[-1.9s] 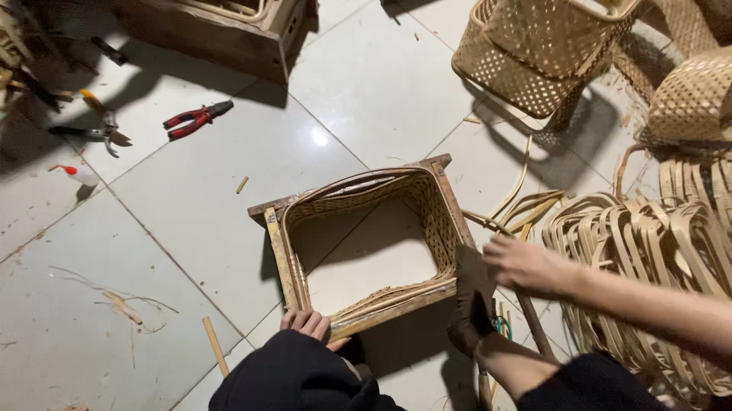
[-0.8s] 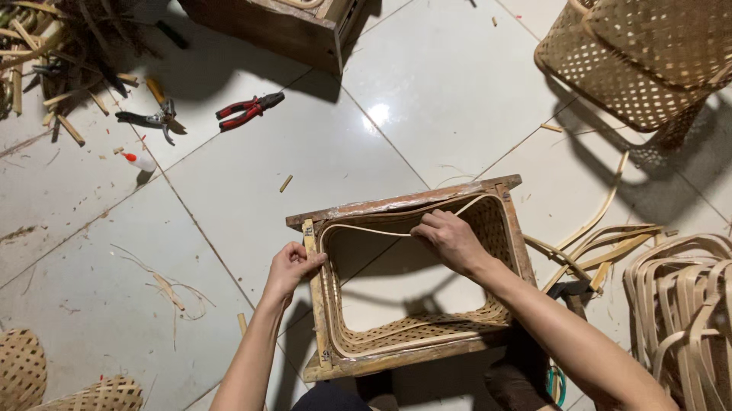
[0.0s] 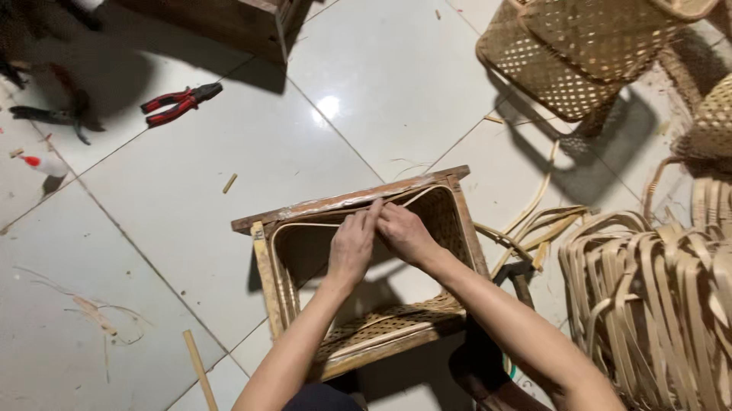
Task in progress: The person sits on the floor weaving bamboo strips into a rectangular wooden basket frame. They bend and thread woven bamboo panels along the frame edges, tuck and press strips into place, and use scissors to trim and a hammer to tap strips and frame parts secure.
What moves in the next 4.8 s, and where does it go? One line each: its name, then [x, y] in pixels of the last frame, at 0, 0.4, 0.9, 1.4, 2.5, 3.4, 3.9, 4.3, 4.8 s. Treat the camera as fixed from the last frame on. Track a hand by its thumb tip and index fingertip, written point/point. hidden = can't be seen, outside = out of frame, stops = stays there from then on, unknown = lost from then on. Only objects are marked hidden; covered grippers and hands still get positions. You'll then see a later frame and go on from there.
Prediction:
wooden frame with woven bamboo basket: [368, 274] [363, 271] [360, 273] [357, 273] [367, 271] [380, 243] [374, 256] [403, 273] [399, 239]
thin bamboo rim hoop: [360, 217] [360, 221] [360, 218] [357, 239] [355, 217] [362, 224] stops
left hand: [365, 233]/[375, 199] [373, 224]/[380, 211] [374, 218]/[380, 204] [374, 235]/[378, 236] [373, 211]/[379, 209] [272, 269]/[269, 255] [291, 361]/[259, 322] [274, 364]/[281, 362] [286, 361]/[281, 355]
right hand: [382, 228]/[375, 219] [465, 243]/[478, 228] [466, 224]/[471, 221] [469, 231]/[466, 224] [523, 289]/[510, 274] [381, 356]/[391, 343] [380, 347]/[387, 333] [363, 362]/[366, 352] [356, 359]/[361, 352]

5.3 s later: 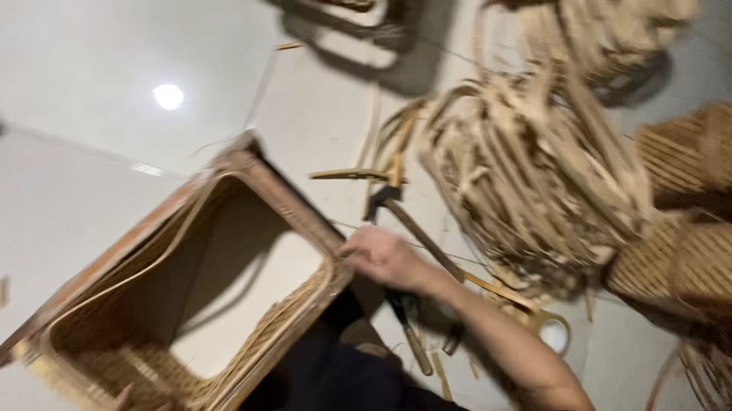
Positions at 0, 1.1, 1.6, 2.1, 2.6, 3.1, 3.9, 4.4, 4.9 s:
wooden frame with woven bamboo basket: [189, 291] [184, 283] [184, 283] [184, 283] [184, 283] [240, 246] [217, 275] [224, 282] [219, 286]
thin bamboo rim hoop: [160, 257] [160, 257] [160, 257] [160, 257] [160, 257] [160, 257] [160, 257] [167, 239] [159, 237]
wooden clamp with black band: outside outside outside outside [30, 340] outside outside stops
left hand: [198, 386]/[195, 387] [349, 355]/[350, 352] outside outside [64, 382]/outside [175, 366]/[139, 360] [183, 344]/[151, 328] [207, 221]/[151, 214] [204, 217]/[155, 216]
right hand: [353, 263]/[349, 255] [391, 339]/[409, 334] unknown

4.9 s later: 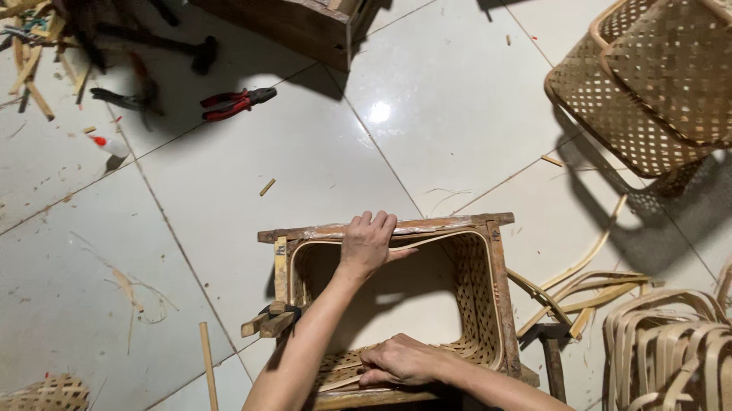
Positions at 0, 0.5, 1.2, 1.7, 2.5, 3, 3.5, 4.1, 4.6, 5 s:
wooden frame with woven bamboo basket: [391, 311] [393, 309] [392, 306] [396, 303] [392, 308] [386, 309] [381, 311] [376, 315] [367, 311] [367, 309]
thin bamboo rim hoop: [391, 248] [393, 242] [389, 237] [383, 247] [389, 251] [403, 253] [408, 245] [439, 272] stops
wooden-handled hammer: [552, 360] [552, 360] [552, 360] [552, 360] [552, 360] [552, 360] [552, 360] [564, 366] [584, 383] [529, 403]
left hand: [415, 251]/[386, 225] [411, 247]/[389, 222] [290, 252]/[279, 251] [294, 250]/[281, 254] [310, 371]/[309, 366] [414, 251]/[384, 226] [413, 250]/[383, 228] [443, 343]/[450, 322] [442, 387]/[442, 369] [438, 381]/[433, 376]
right hand: [361, 382]/[377, 369] [362, 382]/[378, 368] [384, 239]/[361, 232] [391, 244]/[364, 239] [379, 369]/[384, 362] [367, 388]/[382, 377] [363, 384]/[382, 373] [542, 338]/[553, 330] [561, 376]/[556, 377] outside/[514, 398]

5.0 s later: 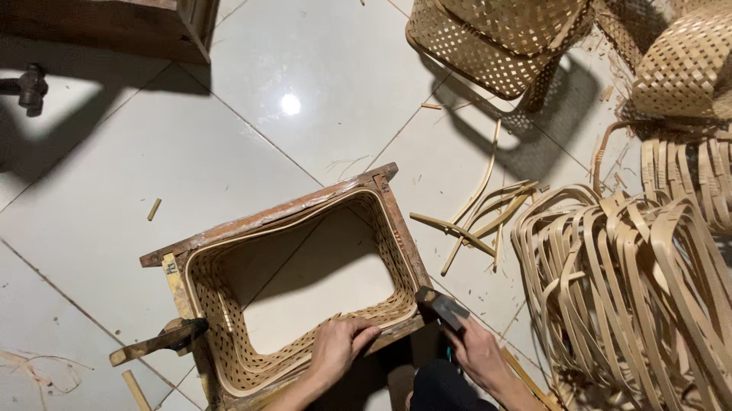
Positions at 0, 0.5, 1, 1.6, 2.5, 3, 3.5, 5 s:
wooden frame with woven bamboo basket: [297, 291] [302, 291] [308, 288] [307, 289] [247, 237] [280, 247] [303, 286] [306, 303]
wooden-handled hammer: [455, 320] [439, 283] [421, 241] [470, 246] [461, 299] [461, 306] stops
bowed bamboo stick: [454, 232] [454, 232] [454, 232] [454, 232] [454, 232] [504, 177] [278, 190] [277, 265]
left hand: [379, 331]/[376, 329] [381, 329]/[377, 327] [383, 328]/[379, 326] [374, 359]/[373, 312] [309, 319]/[314, 282] [375, 317]/[349, 289] [400, 307]/[374, 271] [384, 287]/[385, 284]
right hand: [452, 336]/[451, 321] [443, 300]/[442, 277] [431, 258]/[428, 235] [458, 256]/[459, 254] [444, 260]/[438, 250] [489, 171]/[490, 164] [279, 175]/[287, 177] [270, 228]/[269, 223]

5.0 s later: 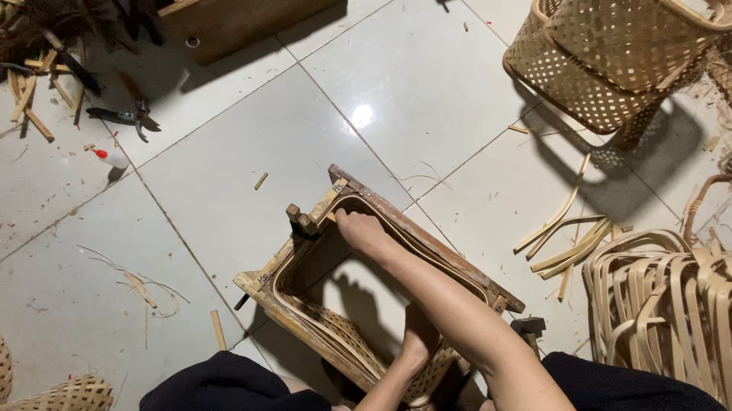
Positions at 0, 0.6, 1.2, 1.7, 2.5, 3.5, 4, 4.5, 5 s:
wooden frame with woven bamboo basket: [372, 297] [358, 295] [364, 298] [374, 295] [374, 295] [374, 295] [389, 286] [417, 269] [383, 231]
bowed bamboo stick: [372, 251] [392, 258] [405, 195] stops
bowed bamboo stick: hidden hidden hidden [378, 232] [377, 277] [404, 221] stops
left hand: [449, 299]/[449, 297] [431, 283]/[436, 288] [427, 382]/[426, 368] [445, 341]/[441, 323] [435, 327]/[432, 327] [386, 282]/[379, 268] unknown
right hand: [347, 223]/[347, 218] [365, 228]/[362, 217] [510, 224]/[508, 218] [377, 238]/[376, 226] [350, 255]/[342, 236] [426, 309]/[425, 302] [420, 381]/[406, 344] [529, 306]/[524, 276] [518, 330]/[538, 319]

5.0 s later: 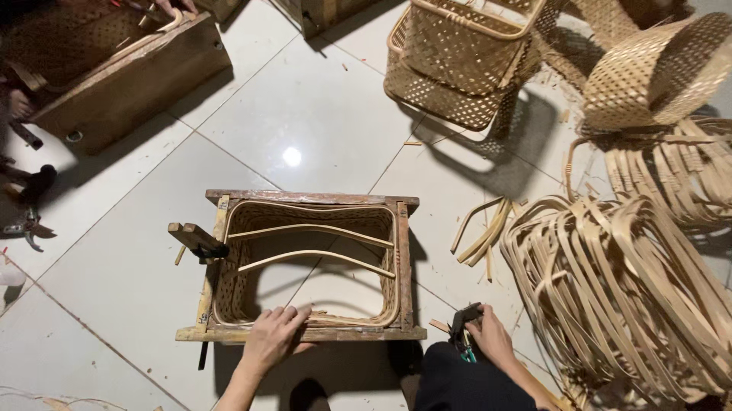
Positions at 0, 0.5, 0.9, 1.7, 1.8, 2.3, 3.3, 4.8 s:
wooden frame with woven bamboo basket: [309, 265] [329, 270] [331, 254] [333, 252] [331, 251] [322, 265] [338, 263] [341, 260]
wooden clamp with black band: [201, 242] [201, 242] [201, 242] [201, 242] [201, 242] [202, 253] [141, 385] [141, 385]
wooden-handled hammer: [469, 325] [493, 290] [313, 302] [317, 299] [322, 284] [470, 262] [306, 248] [272, 235]
left hand: [313, 345]/[306, 304] [351, 345]/[335, 312] [352, 325]/[340, 303] [344, 320]/[343, 300] [346, 331]/[342, 301] [233, 245]/[205, 237] [249, 305]/[231, 286] [247, 298]/[236, 280]
right hand: [461, 317]/[475, 301] [479, 287]/[479, 284] [315, 304]/[291, 292] [312, 306]/[290, 289] [326, 293]/[311, 275] [462, 266]/[473, 260] [313, 264]/[298, 242] [281, 233]/[258, 218]

